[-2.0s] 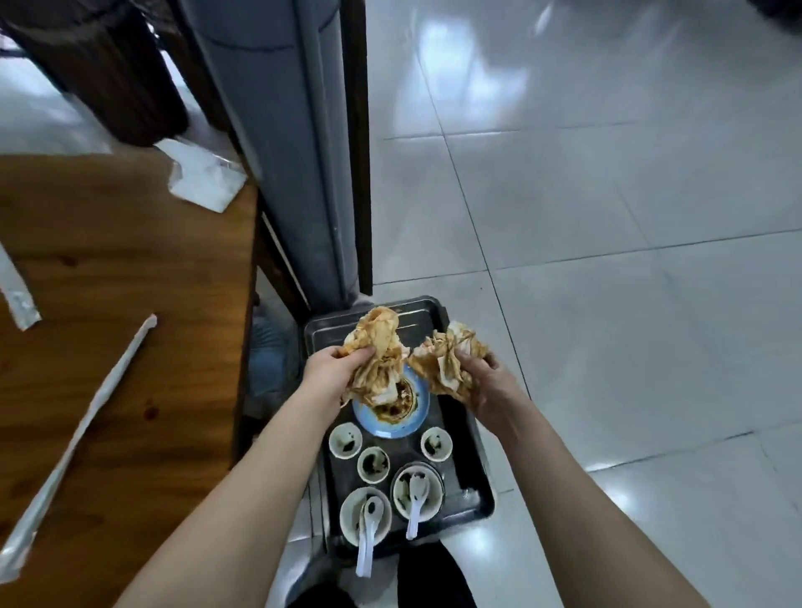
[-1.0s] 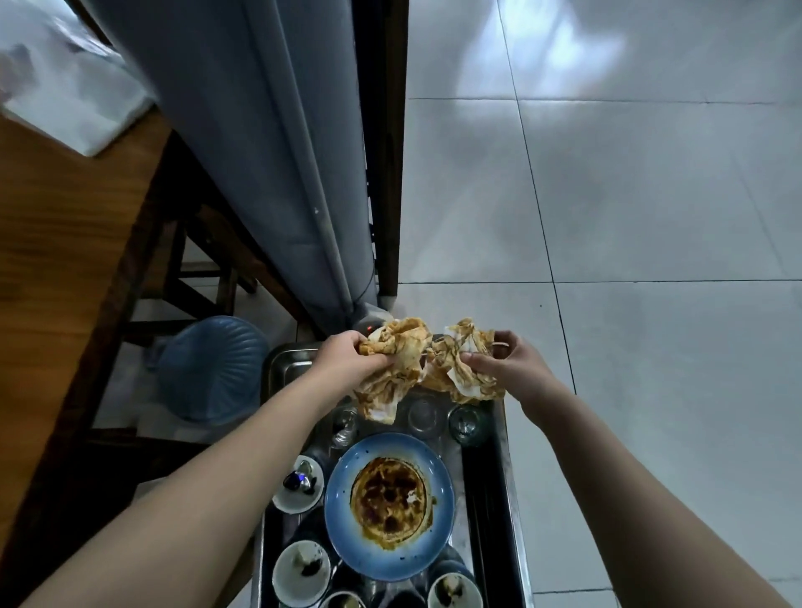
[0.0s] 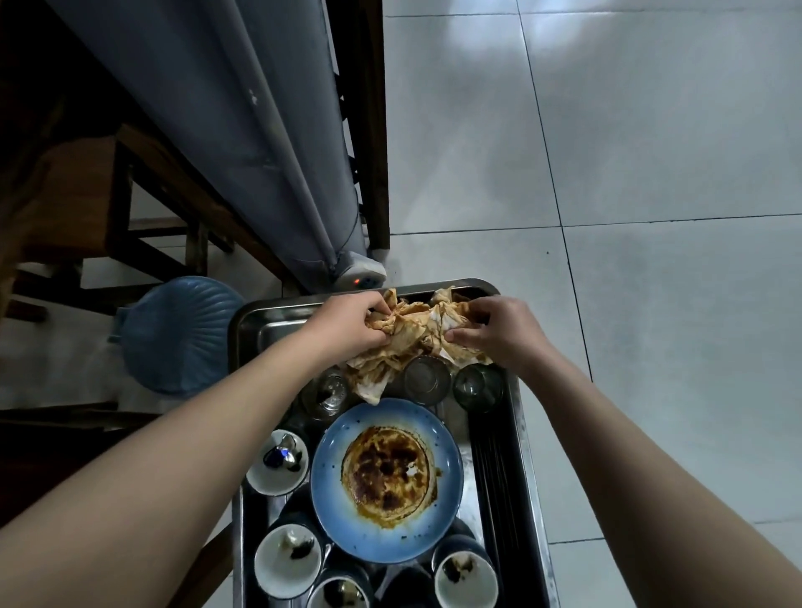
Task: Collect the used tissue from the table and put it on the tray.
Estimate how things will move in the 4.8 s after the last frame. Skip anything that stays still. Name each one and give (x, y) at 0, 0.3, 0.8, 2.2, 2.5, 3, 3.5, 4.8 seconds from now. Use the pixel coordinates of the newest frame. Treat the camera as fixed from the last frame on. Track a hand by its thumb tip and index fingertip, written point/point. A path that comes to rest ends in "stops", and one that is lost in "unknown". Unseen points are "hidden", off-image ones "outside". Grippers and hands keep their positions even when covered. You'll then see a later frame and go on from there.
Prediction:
left hand: (391, 334)/(393, 309) (388, 346)/(384, 326) (402, 337)/(381, 317) (388, 353)/(357, 300) (368, 403)/(333, 346) outside unknown
right hand: (438, 337)/(458, 310) (437, 337)/(460, 308) (441, 328)/(455, 312) (437, 349)/(464, 304) (428, 405)/(455, 347) outside unknown

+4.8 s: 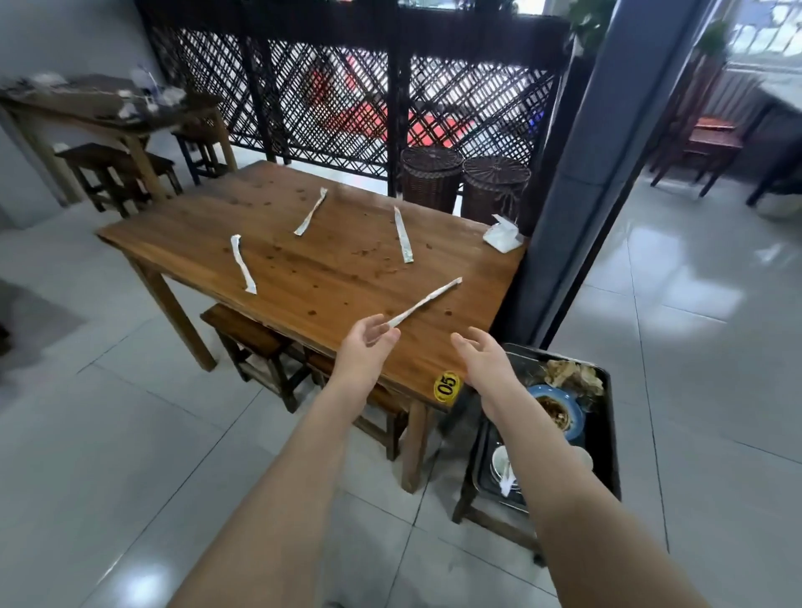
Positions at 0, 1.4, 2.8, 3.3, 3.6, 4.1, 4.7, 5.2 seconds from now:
long white chopstick wrapper: (422, 302) (422, 302) (415, 284) (427, 252) (428, 251) (432, 254) (425, 253) (424, 242)
left hand: (396, 326)/(387, 314) (365, 244)/(369, 246) (394, 234)/(392, 241) (400, 234)/(395, 241) (408, 237)/(402, 239) (410, 237)/(406, 239) (405, 226)/(401, 236) (395, 221)/(395, 225)
right hand: (454, 330)/(468, 326) (412, 280)/(422, 291) (425, 270)/(433, 276) (429, 246)/(434, 247) (430, 245)/(434, 247) (435, 247)/(440, 249) (429, 245)/(432, 247) (426, 236)/(430, 237)

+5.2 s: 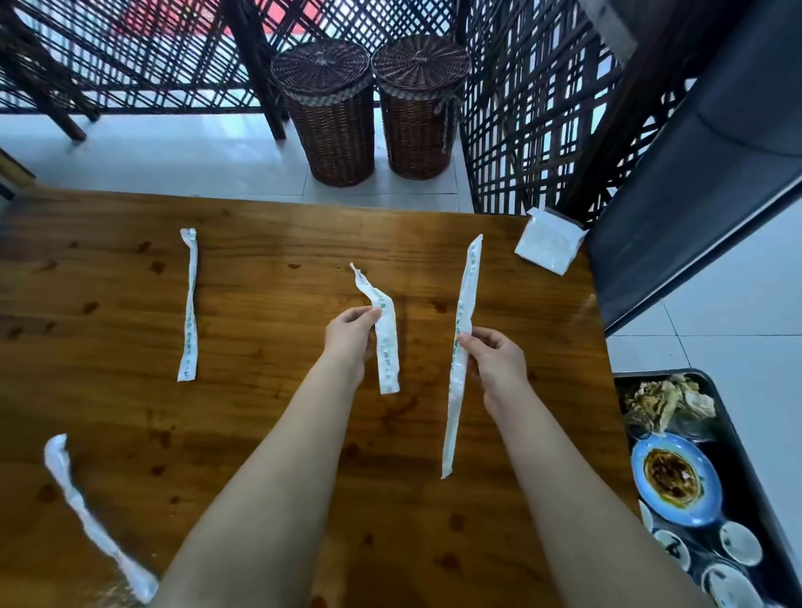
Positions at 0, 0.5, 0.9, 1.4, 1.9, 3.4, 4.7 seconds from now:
long white chopstick wrapper: (461, 352) (445, 379) (415, 433) (327, 495) (145, 595) (168, 487) (147, 430)
long white chopstick wrapper: (383, 310) (359, 345) (330, 412) (231, 471) (47, 557) (121, 515) (36, 448)
twisted white chopstick wrapper: (92, 524) (92, 524) (92, 524) (92, 524) (92, 524) (87, 528) (6, 461)
left hand: (379, 312)/(378, 312) (348, 348)/(351, 334) (314, 420)/(320, 402) (198, 493)/(212, 469) outside/(5, 560) (103, 521)/(97, 531) (23, 448)/(13, 456)
right hand: (460, 335)/(464, 329) (439, 358)/(443, 352) (403, 409)/(406, 401) (305, 465)/(312, 457) (127, 570)/(135, 557) (150, 467)/(158, 460) (132, 412)/(139, 406)

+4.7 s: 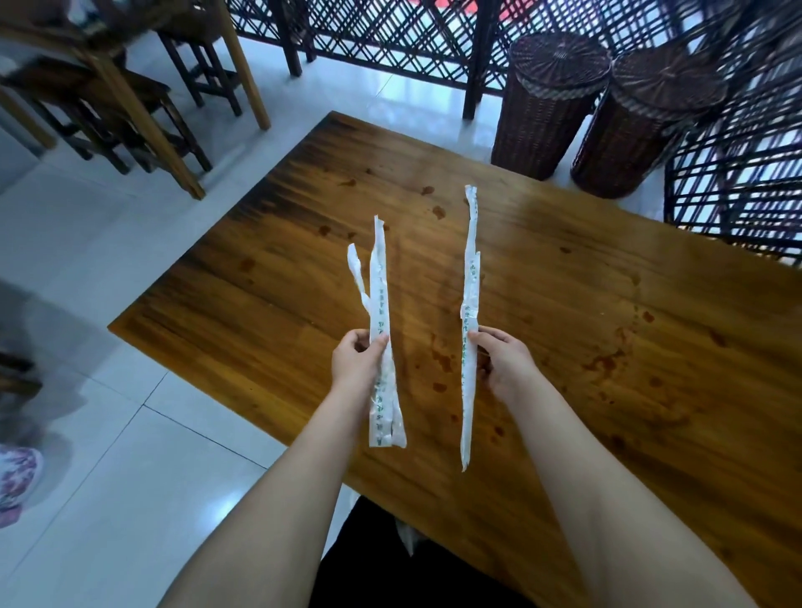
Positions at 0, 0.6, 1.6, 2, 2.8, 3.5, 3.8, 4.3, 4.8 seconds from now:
long white chopstick wrapper: (470, 353) (464, 283) (471, 265) (472, 262) (514, 285) (672, 597) outside outside outside
long white chopstick wrapper: (380, 333) (384, 246) (411, 228) (411, 227) (448, 250) (587, 471) outside outside outside
twisted white chopstick wrapper: (376, 336) (379, 249) (408, 226) (408, 225) (444, 251) (580, 485) outside outside outside
long white chopstick wrapper: (471, 244) (471, 244) (471, 261) (472, 258) (516, 282) (678, 600) outside outside outside
left hand: (384, 331)/(381, 334) (386, 243)/(385, 247) (415, 223)/(412, 225) (414, 223)/(412, 224) (457, 241)/(455, 242) (614, 469)/(606, 454) outside outside outside
right hand: (465, 334)/(467, 331) (464, 269)/(467, 264) (467, 242)/(483, 244) (470, 242)/(477, 247) (521, 264)/(521, 270) (696, 573)/(688, 571) outside outside outside

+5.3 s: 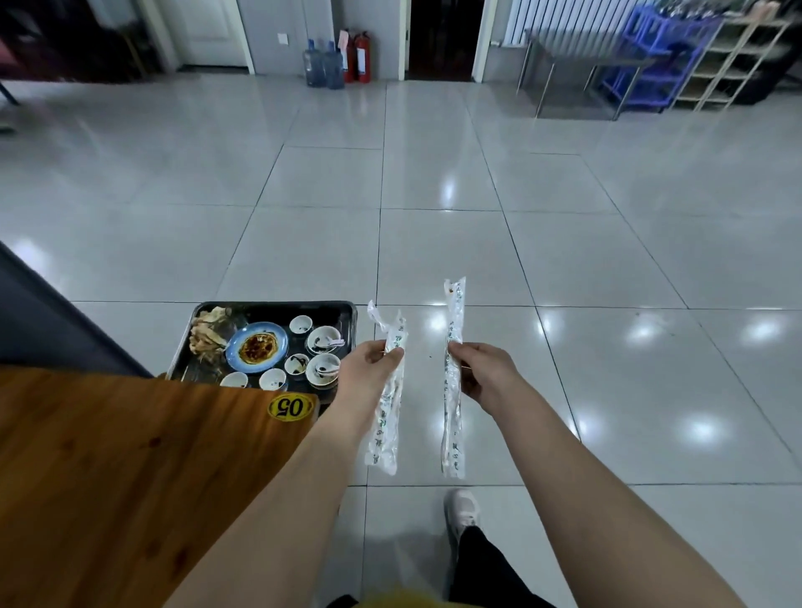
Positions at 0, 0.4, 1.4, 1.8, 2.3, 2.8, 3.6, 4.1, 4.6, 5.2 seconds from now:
long white chopstick wrapper: (454, 374) (476, 302) (370, 249) (327, 247) (309, 261) (297, 276) (299, 314) (301, 318) (299, 317) (291, 306)
long white chopstick wrapper: (392, 370) (406, 325) (323, 312) (296, 322) (290, 349) (299, 361) (304, 369) (302, 367) (299, 368) (302, 361)
twisted white chopstick wrapper: (391, 374) (406, 328) (324, 314) (297, 323) (293, 350) (301, 361) (305, 369) (304, 369) (301, 369) (304, 362)
long white chopstick wrapper: (455, 371) (476, 300) (370, 247) (326, 245) (308, 260) (296, 275) (298, 314) (300, 317) (298, 317) (291, 305)
left hand: (399, 348)/(393, 345) (436, 274)/(426, 275) (328, 238)/(323, 245) (286, 243)/(282, 250) (274, 271)/(273, 273) (278, 288)/(272, 288) (284, 313)/(277, 314) (288, 316)/(282, 322) (288, 317)/(283, 320) (289, 310)/(284, 308)
right hand: (445, 348)/(452, 353) (464, 283)/(470, 285) (359, 241)/(362, 239) (317, 244)/(319, 243) (298, 261)/(299, 259) (294, 279)/(293, 276) (297, 317)/(298, 317) (296, 316)/(300, 318) (297, 317)/(298, 319) (301, 307)/(300, 306)

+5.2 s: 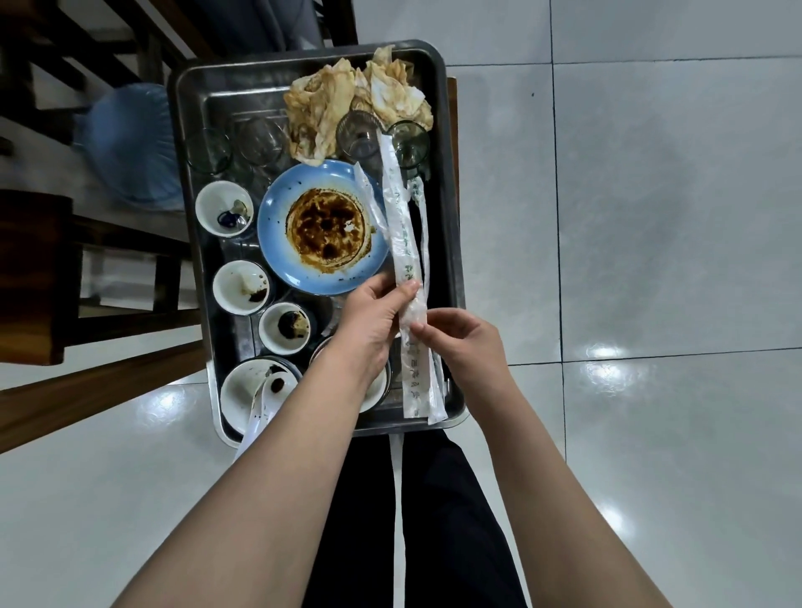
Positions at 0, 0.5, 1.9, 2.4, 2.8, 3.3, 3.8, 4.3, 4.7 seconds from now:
long white chopstick wrapper: (407, 276) (417, 282) (420, 293) (431, 292) stops
twisted white chopstick wrapper: (403, 281) (413, 286) (416, 296) (429, 297) (429, 297) (429, 297) (429, 297) hidden hidden
left hand: (415, 285)/(417, 271) (423, 241)/(423, 242) (420, 246)/(409, 239) (402, 258)/(397, 249) (353, 251)/(349, 241) outside unknown
right hand: (407, 326)/(415, 318) (432, 338)/(438, 340) (424, 345)/(437, 349) (419, 320)/(440, 314) (409, 311)/(430, 280) (139, 249)/(224, 132) unknown

